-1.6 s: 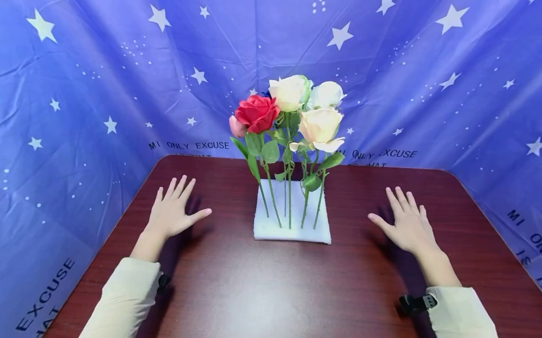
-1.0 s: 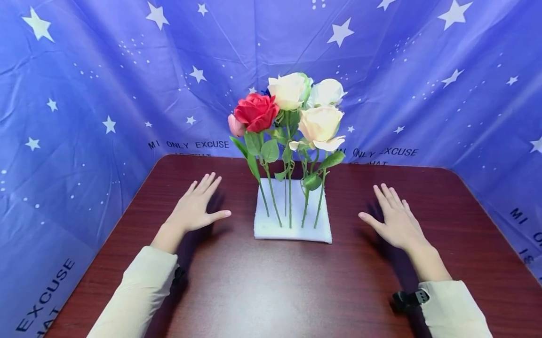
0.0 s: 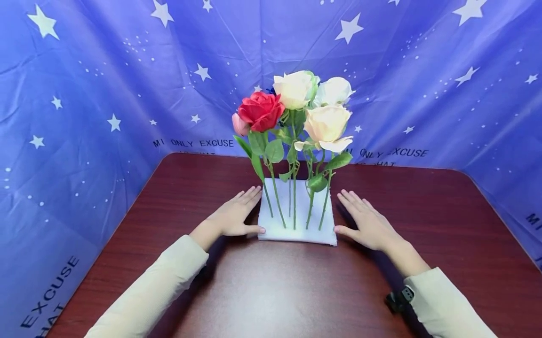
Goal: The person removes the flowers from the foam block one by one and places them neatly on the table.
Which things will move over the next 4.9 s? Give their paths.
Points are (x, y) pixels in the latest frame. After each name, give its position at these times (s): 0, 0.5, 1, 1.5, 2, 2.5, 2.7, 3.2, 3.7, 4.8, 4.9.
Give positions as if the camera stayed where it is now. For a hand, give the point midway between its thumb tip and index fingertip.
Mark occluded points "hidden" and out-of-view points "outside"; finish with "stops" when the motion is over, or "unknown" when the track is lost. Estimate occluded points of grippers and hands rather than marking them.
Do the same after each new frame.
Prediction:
white foam block holding flowers: (297, 211) (297, 212) (297, 211) (293, 210) (289, 209) (281, 207) (279, 207) (268, 204) (257, 202) (243, 200) (244, 200)
white rose: (331, 150) (332, 150) (331, 150) (327, 150) (319, 150) (312, 148) (308, 147) (296, 145) (285, 143) (267, 141) (268, 142)
peach rose: (323, 159) (322, 160) (322, 160) (316, 159) (308, 158) (296, 157) (290, 156) (276, 153) (263, 153) (240, 149) (241, 149)
right hand: (341, 212) (330, 219) (327, 222) (322, 222) (314, 221) (307, 220) (303, 219) (291, 217) (280, 215) (266, 212) (266, 212)

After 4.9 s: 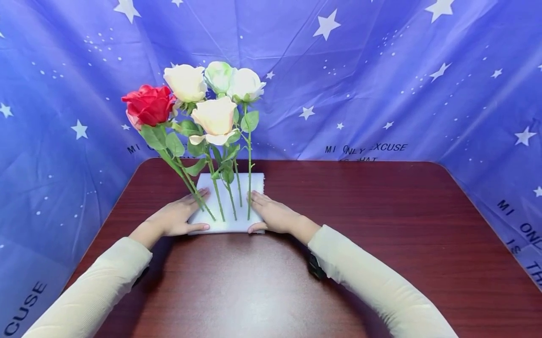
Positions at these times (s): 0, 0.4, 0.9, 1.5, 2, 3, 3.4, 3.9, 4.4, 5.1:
right hand: (251, 216) (252, 214) (267, 210) (275, 197) (266, 184) (253, 180) (252, 177) (252, 177) (255, 179) (256, 180)

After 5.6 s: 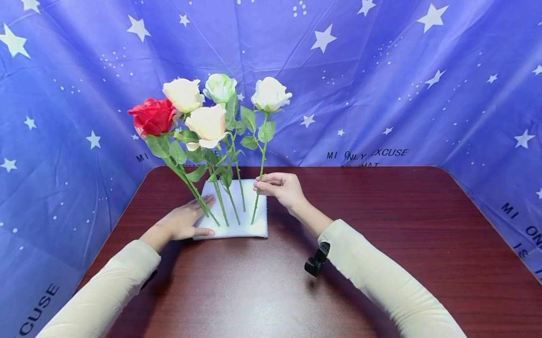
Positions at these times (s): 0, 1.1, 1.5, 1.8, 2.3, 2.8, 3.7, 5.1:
white rose: (264, 150) (269, 150) (270, 150) (275, 146) (290, 157) (309, 166) (339, 186) (376, 204)
right hand: (261, 183) (264, 181) (266, 180) (270, 174) (286, 185) (307, 190) (344, 208) (387, 218)

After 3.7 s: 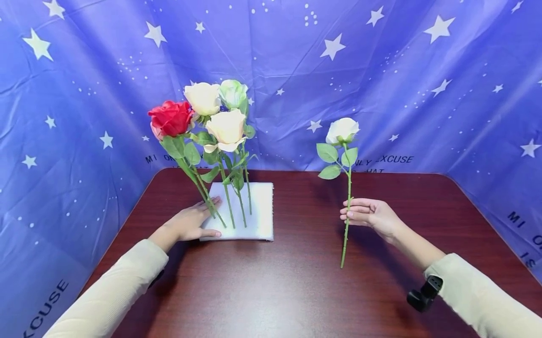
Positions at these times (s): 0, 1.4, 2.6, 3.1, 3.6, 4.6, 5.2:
white rose: (350, 187) (386, 204) (400, 212) (400, 210) (403, 217) stops
right hand: (351, 211) (392, 223) (412, 226) (412, 223) (414, 213) (360, 193) (317, 189)

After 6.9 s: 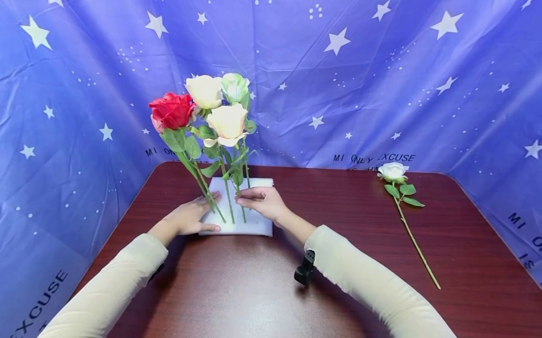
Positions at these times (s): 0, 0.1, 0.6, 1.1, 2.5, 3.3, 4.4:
peach rose: (233, 156) (231, 158) (267, 158) (272, 155) (269, 153) (267, 154) (282, 149)
right hand: (241, 199) (241, 201) (251, 198) (255, 193) (257, 190) (259, 190) (270, 180)

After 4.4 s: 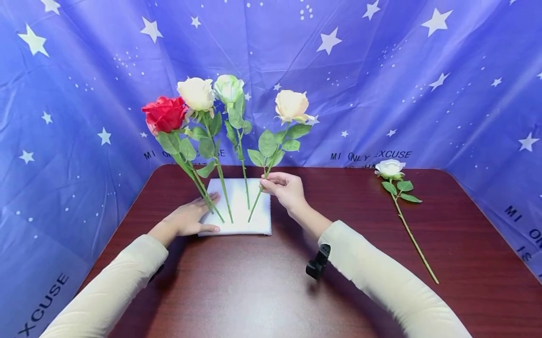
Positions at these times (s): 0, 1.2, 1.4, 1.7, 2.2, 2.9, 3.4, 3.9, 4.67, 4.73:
peach rose: (278, 149) (308, 163) (316, 163) (322, 167) (338, 181) (353, 185) (360, 188) (367, 193) (379, 204) (379, 204)
right hand: (266, 180) (310, 188) (314, 190) (322, 193) (341, 203) (356, 208) (365, 208) (369, 210) (383, 217) (383, 217)

